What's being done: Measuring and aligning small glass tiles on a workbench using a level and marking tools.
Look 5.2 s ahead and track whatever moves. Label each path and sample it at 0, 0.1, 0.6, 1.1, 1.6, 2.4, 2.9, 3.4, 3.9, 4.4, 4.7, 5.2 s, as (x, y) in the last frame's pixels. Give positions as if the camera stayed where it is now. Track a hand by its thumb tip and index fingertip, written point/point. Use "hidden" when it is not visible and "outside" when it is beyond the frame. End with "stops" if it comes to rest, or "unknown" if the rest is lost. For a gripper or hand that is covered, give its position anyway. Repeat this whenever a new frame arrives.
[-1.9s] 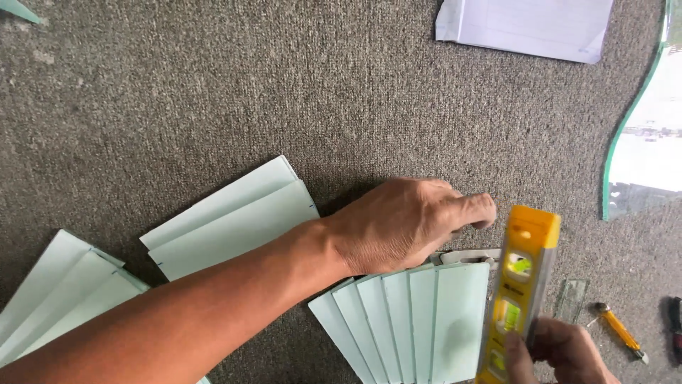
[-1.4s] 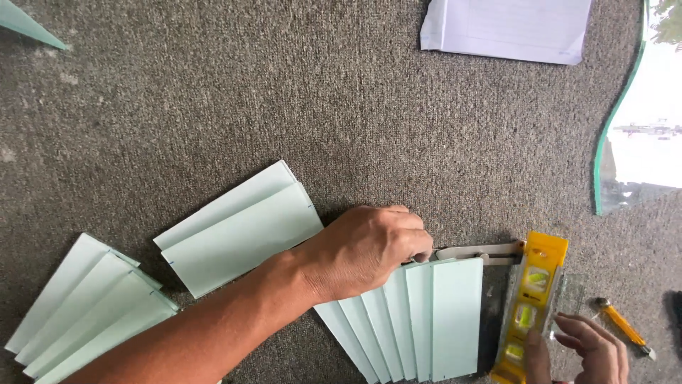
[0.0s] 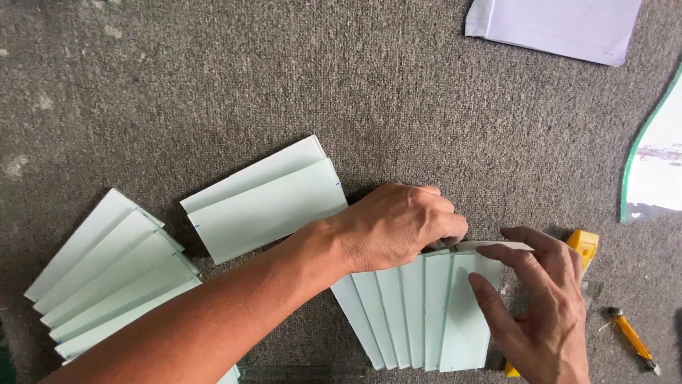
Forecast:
flat metal utility blade holder: (492, 246) (493, 245) (503, 249) (515, 254) (529, 261) (529, 261) (529, 261) (529, 261) (529, 261) (529, 261) (529, 261) hidden
small clear glass piece: hidden hidden hidden (428, 211) (428, 211) (428, 211) (428, 211) (432, 216) (462, 207) (467, 201) (469, 197) (455, 245)
left hand: (416, 216)/(430, 241) (418, 216)/(433, 234) (414, 237)/(418, 244) (435, 281)/(416, 262) (440, 277)/(422, 245) (438, 277)/(425, 250) (441, 283)/(432, 252) (445, 285)/(435, 256) stops
right hand: (476, 280)/(483, 250) (473, 278)/(475, 251) (456, 271)/(456, 248) (456, 271)/(457, 248) (503, 274)/(514, 240) (505, 351)/(515, 337) (496, 246)/(485, 239) (450, 216)/(435, 207) (483, 214)/(475, 206) (477, 215)/(466, 202) (483, 200)/(483, 194) (471, 241)/(463, 242)

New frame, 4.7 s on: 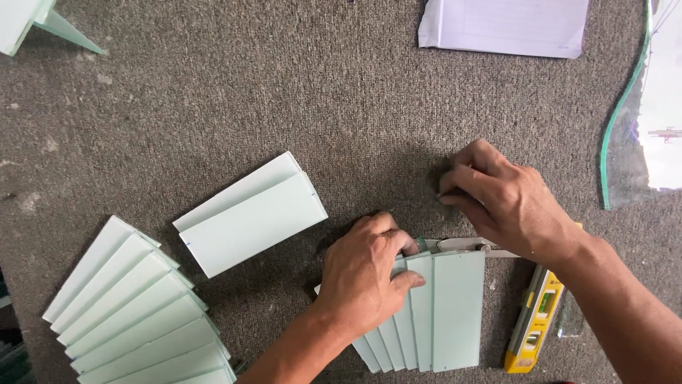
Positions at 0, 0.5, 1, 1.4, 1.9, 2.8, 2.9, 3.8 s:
flat metal utility blade holder: (474, 245) hidden hidden hidden hidden (463, 248) (449, 247) (499, 249)
small clear glass piece: (439, 196) (428, 244) (428, 246) (427, 247) (429, 245) hidden hidden hidden
left hand: (424, 283)/(411, 254) (424, 283)/(412, 252) (424, 283)/(411, 253) (424, 282)/(413, 253) (425, 281)/(412, 254) (417, 272)/(404, 252) (415, 274)/(405, 252) (413, 268)/(408, 251)
right hand: (448, 198)/(448, 192) (437, 238)/(432, 240) (436, 243)/(434, 247) (435, 247)/(432, 248) (435, 249)/(428, 242) (485, 253)/(482, 247) (459, 242)/(461, 235) (530, 306)/(527, 274)

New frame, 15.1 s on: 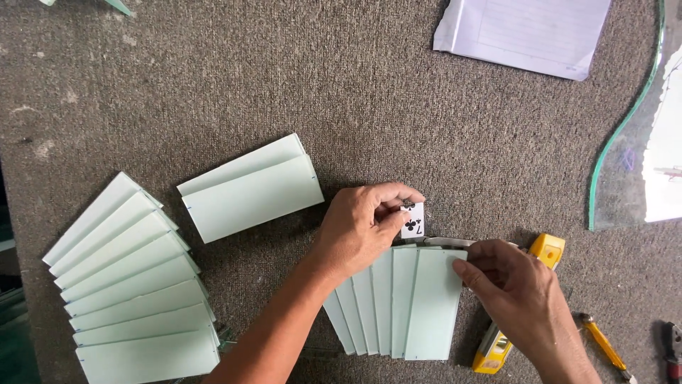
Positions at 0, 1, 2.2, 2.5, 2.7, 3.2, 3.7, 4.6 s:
flat metal utility blade holder: (456, 243) (456, 243) (455, 243) (452, 242) (450, 241) (450, 241) (450, 241) (471, 230)
seven of clubs playing card piece: (412, 220) (414, 223) (405, 216) (426, 230) (439, 220) (439, 227) (433, 223) (497, 214)
left hand: (408, 214)/(423, 201) (415, 221)/(424, 205) (402, 212)/(410, 198) (428, 231)/(419, 209) (423, 231)/(408, 212) (411, 266)/(394, 244) (411, 267)/(395, 250) (414, 270)/(399, 251)
right hand: (455, 266)/(463, 265) (454, 274)/(455, 261) (457, 263)/(463, 245) (436, 231)/(433, 203) (443, 218)/(435, 206) (441, 220)/(440, 218) (436, 219)/(430, 209) (479, 246)/(490, 225)

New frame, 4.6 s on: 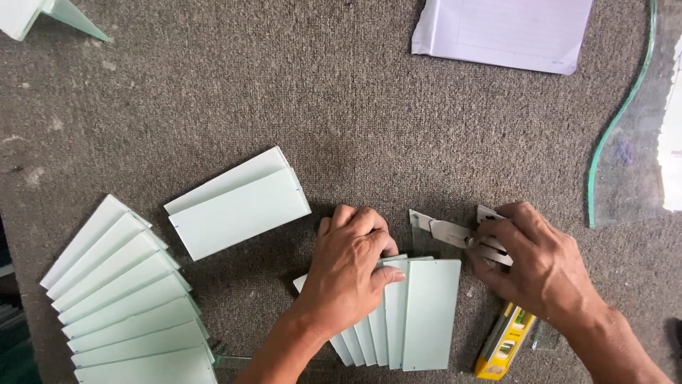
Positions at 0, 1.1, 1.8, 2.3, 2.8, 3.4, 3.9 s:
flat metal utility blade holder: (460, 236) hidden hidden (437, 199) stops
seven of clubs playing card piece: (489, 217) (402, 235) (407, 242) (414, 238) (412, 238) (412, 237) hidden
left hand: (405, 278)/(389, 259) (406, 284)/(394, 264) (408, 284)/(395, 262) (408, 284)/(395, 262) (411, 290)/(399, 267) (415, 293)/(402, 268) (411, 288)/(397, 266)
right hand: (473, 250)/(482, 229) (398, 214)/(411, 228) (403, 228)/(416, 237) (443, 208)/(455, 223) (431, 223)/(451, 218) (438, 233)/(443, 251) (415, 236)/(425, 251)

